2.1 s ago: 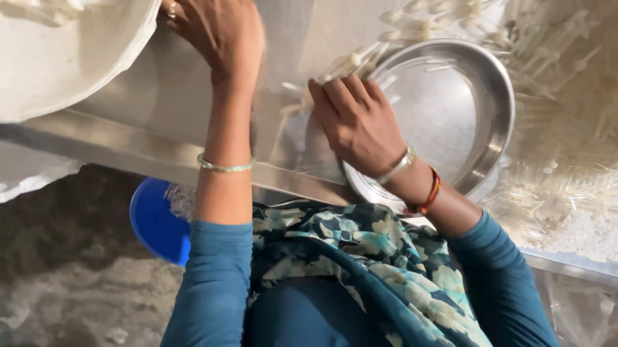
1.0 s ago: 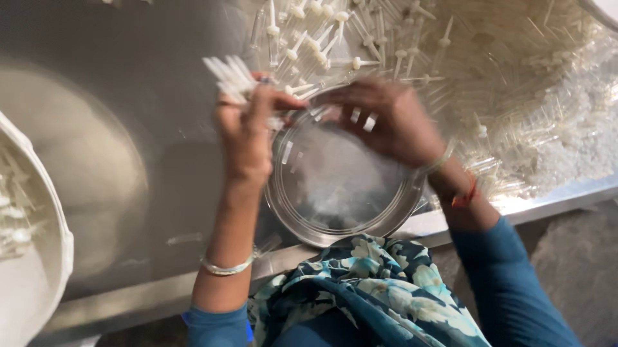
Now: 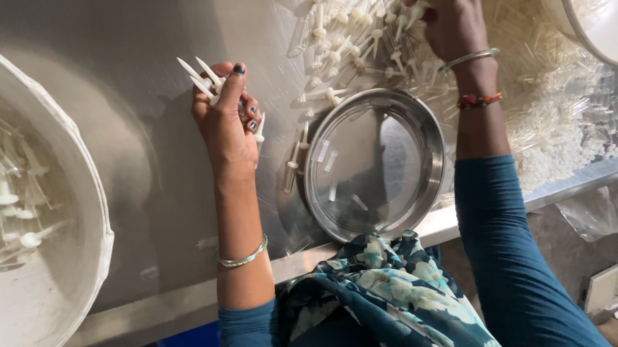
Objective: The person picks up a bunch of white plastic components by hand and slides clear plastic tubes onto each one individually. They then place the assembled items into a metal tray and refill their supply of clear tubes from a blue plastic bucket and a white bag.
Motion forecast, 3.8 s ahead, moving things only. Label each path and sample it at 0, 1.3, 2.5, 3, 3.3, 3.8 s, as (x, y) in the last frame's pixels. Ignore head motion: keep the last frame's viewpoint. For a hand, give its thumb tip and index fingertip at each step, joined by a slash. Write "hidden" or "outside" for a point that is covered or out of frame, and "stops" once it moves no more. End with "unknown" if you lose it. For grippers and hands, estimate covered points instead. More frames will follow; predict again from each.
bunch of white plastic droppers: (218, 92) (220, 88) (208, 89) (205, 90) (209, 90) (233, 85)
left hand: (237, 70)/(228, 71) (245, 75)/(232, 69) (237, 74)/(219, 65) (236, 76)/(218, 66) (238, 78)/(220, 66) (265, 81)/(250, 62)

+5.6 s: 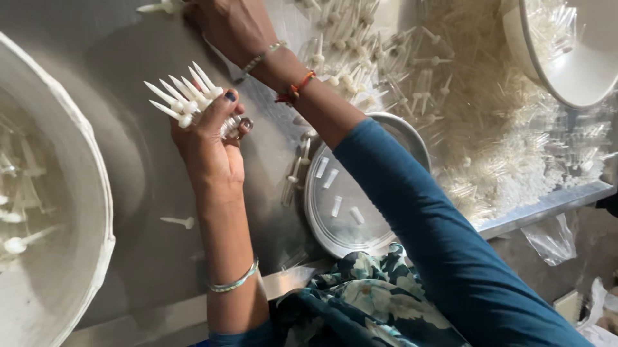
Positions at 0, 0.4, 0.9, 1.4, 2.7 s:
bunch of white plastic droppers: (198, 106) (199, 109) (236, 109) (211, 105) (207, 112)
white dropper with clear tube: hidden (204, 50) (252, 83) hidden hidden
left hand: (228, 96)/(203, 80) (223, 103)/(201, 81) (254, 103)/(251, 84) (241, 104)/(221, 83) (235, 104)/(206, 90)

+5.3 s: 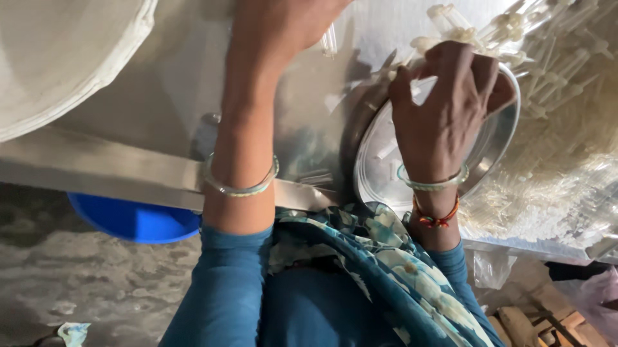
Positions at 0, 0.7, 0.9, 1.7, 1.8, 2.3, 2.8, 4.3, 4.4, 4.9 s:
bunch of white plastic droppers: hidden hidden hidden outside outside outside (480, 32) (385, 230) (387, 236) (385, 239)
round steel tray: (436, 140) (436, 140) (436, 140) (436, 140) (436, 140) (436, 140) (443, 144) (482, 223) stops
small clear plastic tube: hidden hidden hidden hidden hidden hidden hidden (430, 256) (423, 259) (404, 257)
right hand: (406, 78)/(428, 62) (349, 89)/(363, 66) (408, 55)/(423, 28) (461, 33)/(460, 14) (474, 20)/outside (462, 50)/(505, 4) (504, 103)/(510, 84) (444, 263)/(446, 253) (419, 263)/(429, 253) (408, 259)/(416, 251)

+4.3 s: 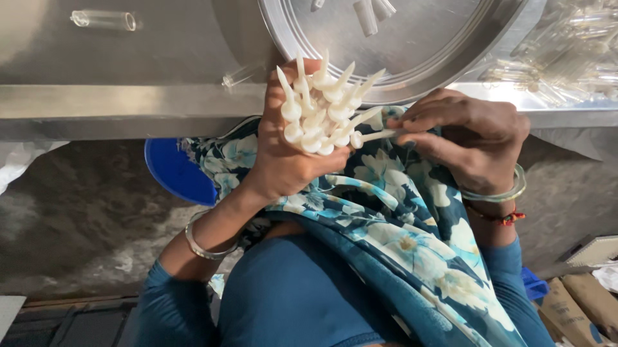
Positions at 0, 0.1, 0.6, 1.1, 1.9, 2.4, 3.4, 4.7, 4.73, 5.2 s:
bunch of white plastic droppers: (321, 116) (329, 124) (336, 131) (317, 137) (313, 139) (314, 137) (295, 144) (312, 156) (312, 156) (316, 158)
small clear plastic tube: (388, 134) (388, 144) (370, 150) (365, 151) (362, 152) (365, 151) (350, 158) (362, 181) stops
small clear plastic tube: hidden hidden hidden (368, 26) (387, 22) (381, 125) (339, 145) (360, 164) stops
left hand: (350, 151)/(315, 79) (350, 160)/(325, 85) (355, 163)/(332, 98) (342, 167)/(314, 99) (338, 168)/(308, 105) (339, 168)/(309, 103) (324, 179)/(285, 110) (329, 193)/(310, 117) (331, 194)/(312, 118) (330, 195)/(319, 124)
right hand: (412, 139)/(415, 122) (384, 151)/(395, 132) (379, 152)/(389, 138) (386, 68)/(389, 58) (395, 46)/(396, 24) (405, 125)/(401, 114) (350, 82)/(351, 69) (375, 137)/(381, 126) (376, 135)/(376, 130) (355, 144)/(362, 138)

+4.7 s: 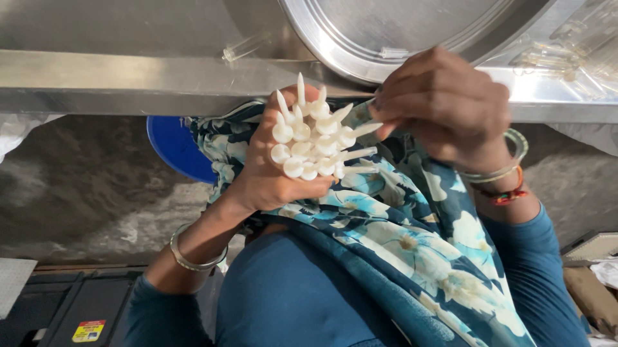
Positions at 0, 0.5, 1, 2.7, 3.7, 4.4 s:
bunch of white plastic droppers: (312, 140) (316, 142) (295, 129) (306, 137) (327, 148) (327, 148)
small clear plastic tube: (365, 170) (364, 170) (351, 153) (357, 163) (361, 176) (364, 178)
small clear plastic tube: (363, 152) (364, 154) (347, 134) (356, 147) (392, 157) (395, 154)
small clear plastic tube: hidden hidden hidden (433, 5) (383, 102) (358, 115)
left hand: (330, 182)/(313, 98) (329, 183)/(321, 105) (320, 167)/(292, 84) (325, 175)/(310, 96) (334, 188)/(342, 117) (335, 189)/(338, 114)
right hand: (384, 121)/(384, 115) (359, 129)/(367, 123) outside (416, 2)/(416, 2) (444, 114)/(407, 102) (381, 121)/(373, 108)

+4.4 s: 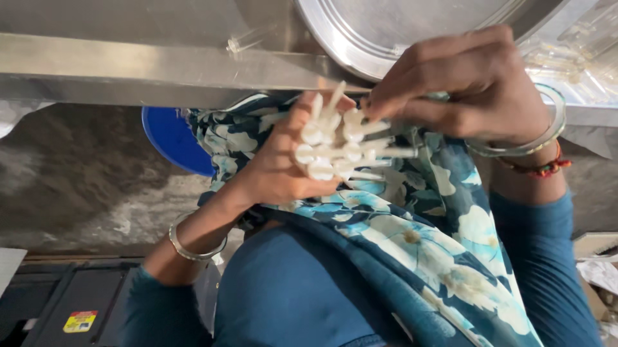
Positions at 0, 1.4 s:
bunch of white plastic droppers: (334, 145) outside
left hand: (340, 186)/(347, 111) (389, 68)/outside
right hand: (393, 120)/(385, 107) (448, 24)/outside

